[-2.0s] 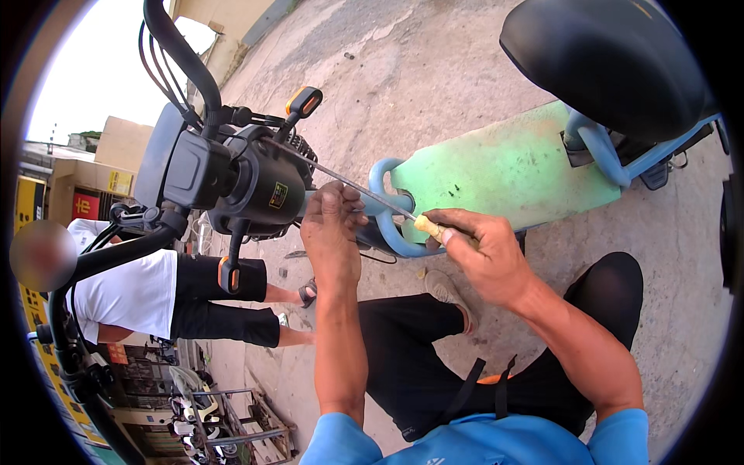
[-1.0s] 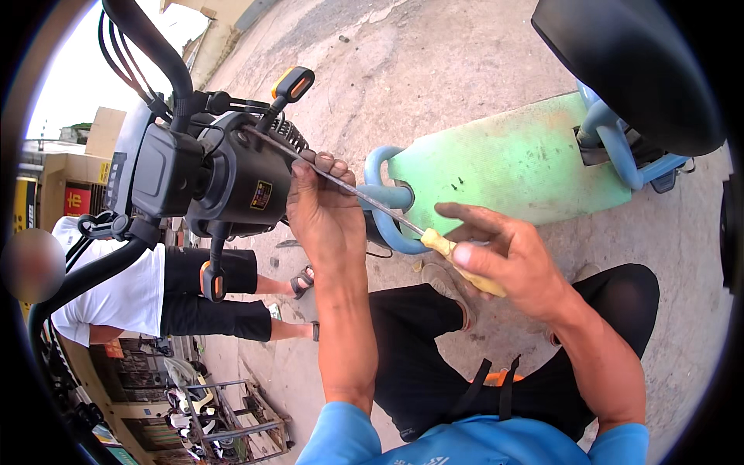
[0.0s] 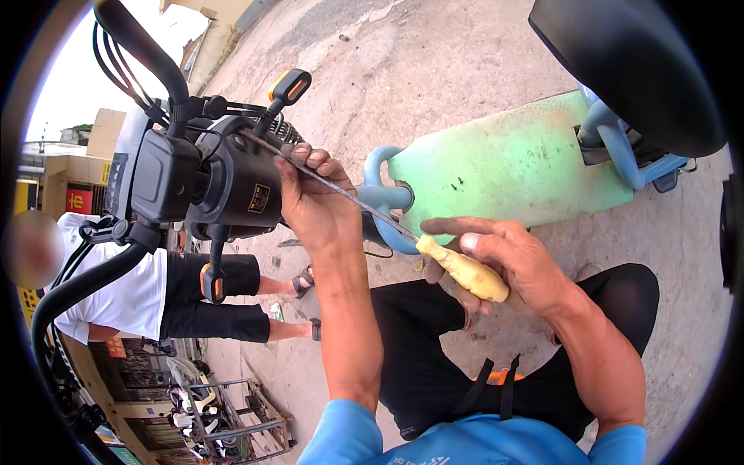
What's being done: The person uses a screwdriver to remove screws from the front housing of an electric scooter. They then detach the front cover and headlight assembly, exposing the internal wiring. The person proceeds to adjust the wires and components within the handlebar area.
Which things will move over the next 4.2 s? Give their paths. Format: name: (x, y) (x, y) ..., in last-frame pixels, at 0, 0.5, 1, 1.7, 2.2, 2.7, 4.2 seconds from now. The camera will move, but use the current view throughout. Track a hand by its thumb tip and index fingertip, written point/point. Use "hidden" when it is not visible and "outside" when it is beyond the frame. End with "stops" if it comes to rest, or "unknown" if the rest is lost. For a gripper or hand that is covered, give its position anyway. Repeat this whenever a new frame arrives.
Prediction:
yellow-handled screwdriver: (412, 236) (416, 218) (453, 204) (528, 189) (529, 164) (492, 172) (424, 228)
small dark screw: hidden hidden hidden (383, 146) (449, 174) (453, 175) hidden
left hand: (274, 162)/(289, 152) (274, 153)/(287, 138) (290, 140)/(281, 119) (382, 153)/(386, 144) (440, 175)/(441, 166) (422, 165)/(430, 163) (328, 189)/(344, 177)
right hand: (461, 265)/(436, 227) (451, 260)/(434, 220) (490, 234)/(473, 197) (562, 213)/(555, 192) (560, 204)/(555, 179) (533, 200)/(523, 188) (462, 240)/(448, 232)

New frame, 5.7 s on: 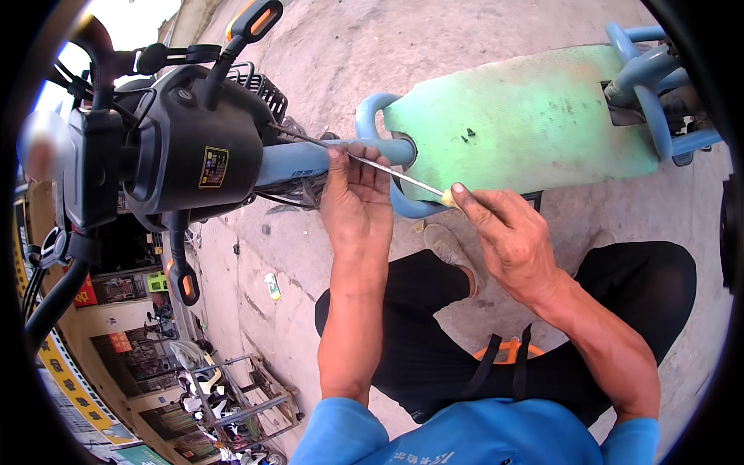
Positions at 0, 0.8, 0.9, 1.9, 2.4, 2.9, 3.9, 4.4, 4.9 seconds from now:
yellow-handled screwdriver: (436, 192) (427, 208) (427, 207) (426, 207) (429, 201) (430, 203) (430, 198) (464, 196) (529, 154)
left hand: (332, 151)/(347, 150) (328, 155)/(345, 155) (328, 152)/(348, 150) (331, 153)/(348, 151) (328, 156)/(347, 150) (330, 153)/(348, 149) (325, 155)/(345, 139) (350, 156)/(371, 138) (359, 171)/(361, 152)
right hand: (479, 226)/(461, 191) (477, 250)/(458, 224) (473, 254)/(459, 217) (467, 252)/(452, 217) (470, 258)/(457, 223) (471, 247)/(459, 213) (467, 238)/(456, 203) (497, 232)/(489, 200) (535, 194)/(528, 179)

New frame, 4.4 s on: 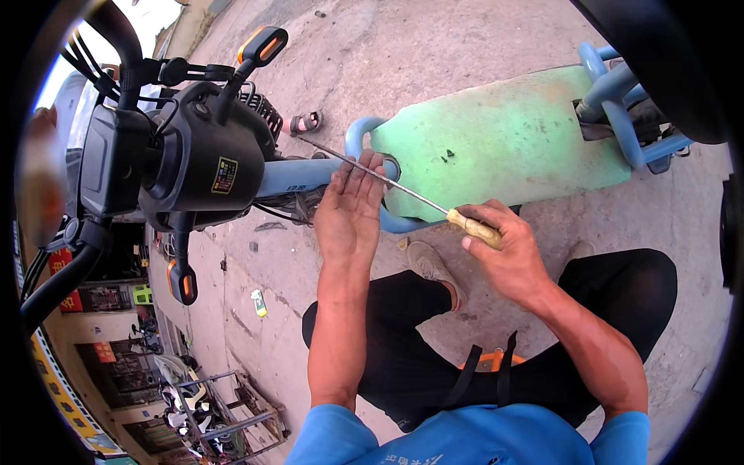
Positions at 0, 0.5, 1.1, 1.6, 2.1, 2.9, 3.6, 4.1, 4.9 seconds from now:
yellow-handled screwdriver: (442, 209) (498, 168) (468, 188) (434, 280) hidden hidden (345, 308) stops
blue electric scooter: (272, 178) (272, 178) (272, 178) (272, 178) (272, 178) (272, 178) (272, 178) (272, 178) (355, 166)
orange-framed stool: (489, 362) (489, 362) hidden hidden (497, 350) (522, 369) hidden hidden hidden
left hand: (339, 173)/(358, 158) (346, 187)/(349, 170) (284, 282)/(277, 267) (241, 363)/(231, 354) (460, 367)/(464, 369) (474, 387)/(473, 395) (378, 344)/(376, 340) (265, 287)/(255, 276) (245, 238)/(215, 177)
right hand: (473, 242)/(465, 213) (508, 205)/(502, 193) (481, 219)/(472, 197) (453, 290)/(442, 269) (526, 273)/(523, 265) (520, 284)/(518, 277) (437, 298)/(441, 278) unknown

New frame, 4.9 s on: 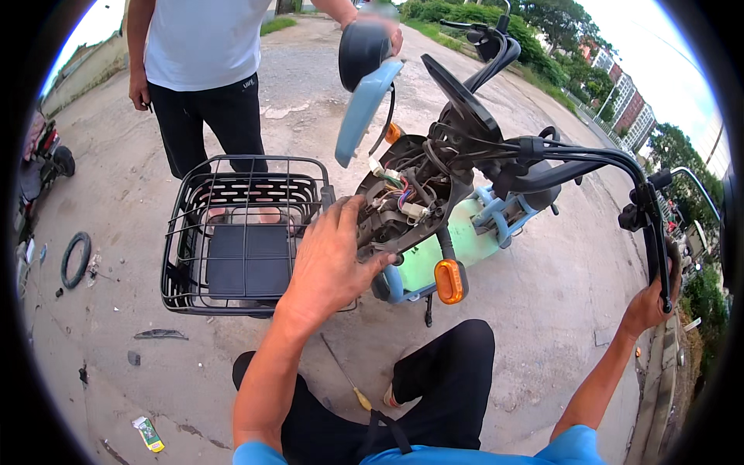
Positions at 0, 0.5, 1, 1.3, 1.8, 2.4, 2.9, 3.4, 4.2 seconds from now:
blue electric scooter: (401, 238) (424, 252) (431, 241) (417, 243) (410, 240) (413, 243) (415, 250) (418, 247) (404, 246)
wire bundle with white connectors: (401, 195) (401, 195) (407, 184) (410, 192) (415, 181) (406, 161) (417, 170) (415, 174) (398, 180)
left hand: (389, 260)/(358, 200) (391, 278)/(376, 230) (399, 230)/(425, 183) (404, 212)/(409, 173) (426, 196)/(401, 171) (407, 168)/(396, 155) (402, 183)/(416, 148) (401, 183)/(406, 154) (414, 194)/(396, 170)
right hand: (667, 262)/(671, 245) (671, 267)/(676, 253) (667, 261)/(669, 245) (666, 262)/(668, 245) (665, 261)/(668, 244) (665, 261)/(663, 247) (663, 265)/(667, 254) (654, 246)/(652, 234) (653, 242)/(646, 234)

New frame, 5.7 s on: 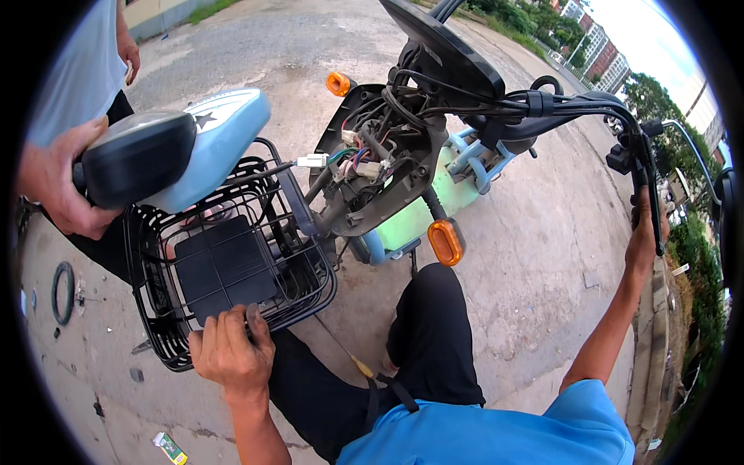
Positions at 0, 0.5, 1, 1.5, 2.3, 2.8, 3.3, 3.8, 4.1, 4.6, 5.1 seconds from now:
blue electric scooter: (372, 212) (376, 206) (370, 211) (368, 209) (358, 215) (361, 214) (363, 215) (362, 216) (359, 219) (365, 214) (366, 222)
wire bundle with white connectors: (358, 158) (358, 158) (358, 158) (358, 158) (346, 138) (366, 142) (358, 149) (361, 162) (361, 178) (362, 171) (363, 137)
left hand: (252, 303)/(240, 314) (225, 286)/(220, 295) (243, 306)/(230, 310) (357, 235)/(360, 179) (349, 142)/(354, 121) (370, 132)/(362, 112) (354, 139)/(369, 115) (397, 144)/(374, 133) (385, 148)/(363, 124) (375, 132)/(362, 108) (371, 141)/(343, 118)
right hand: (644, 189)/(636, 197) (647, 193)/(641, 199) (644, 192)/(636, 197) (638, 192)/(636, 191) (638, 191)/(636, 188) (634, 192)/(634, 187) (637, 190)/(634, 187) (635, 192)/(632, 187) (637, 193)/(635, 187) (637, 193)/(634, 186) (634, 190)/(631, 182)

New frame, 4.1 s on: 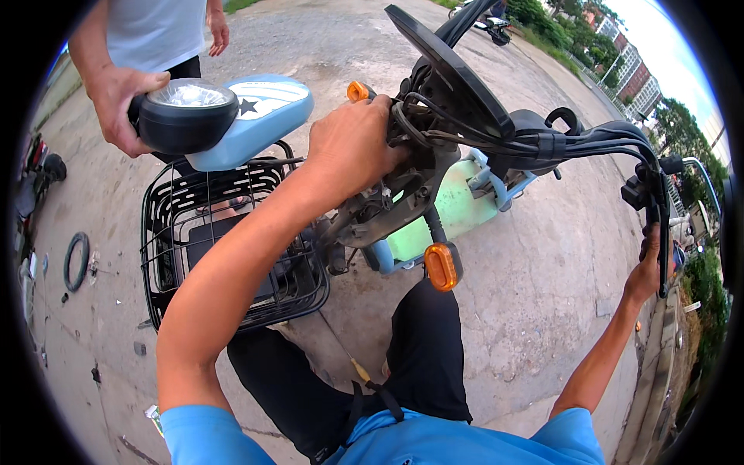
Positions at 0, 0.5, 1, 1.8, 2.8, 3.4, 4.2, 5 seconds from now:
blue electric scooter: (372, 227) (379, 222) (380, 229) (393, 249) (381, 234) (384, 239) (376, 238) (388, 246)
wire bundle with white connectors: (374, 188) (376, 182) (380, 148) (380, 174) (368, 184) (376, 180) (366, 172) (372, 173)
left hand: (399, 162)/(380, 135) (390, 145)/(380, 119) (384, 154)/(360, 128) (355, 208)/(368, 182) (359, 209)/(370, 174) (365, 202)/(374, 167) (351, 193)/(365, 157) (360, 194)/(368, 156)
right hand: (654, 228)/(653, 222) (654, 228)/(652, 219) (651, 224)/(649, 215) (654, 225)/(649, 212) (648, 211)/(642, 204) (651, 219)/(652, 203) (653, 218)/(650, 204) (665, 225)/(658, 217)

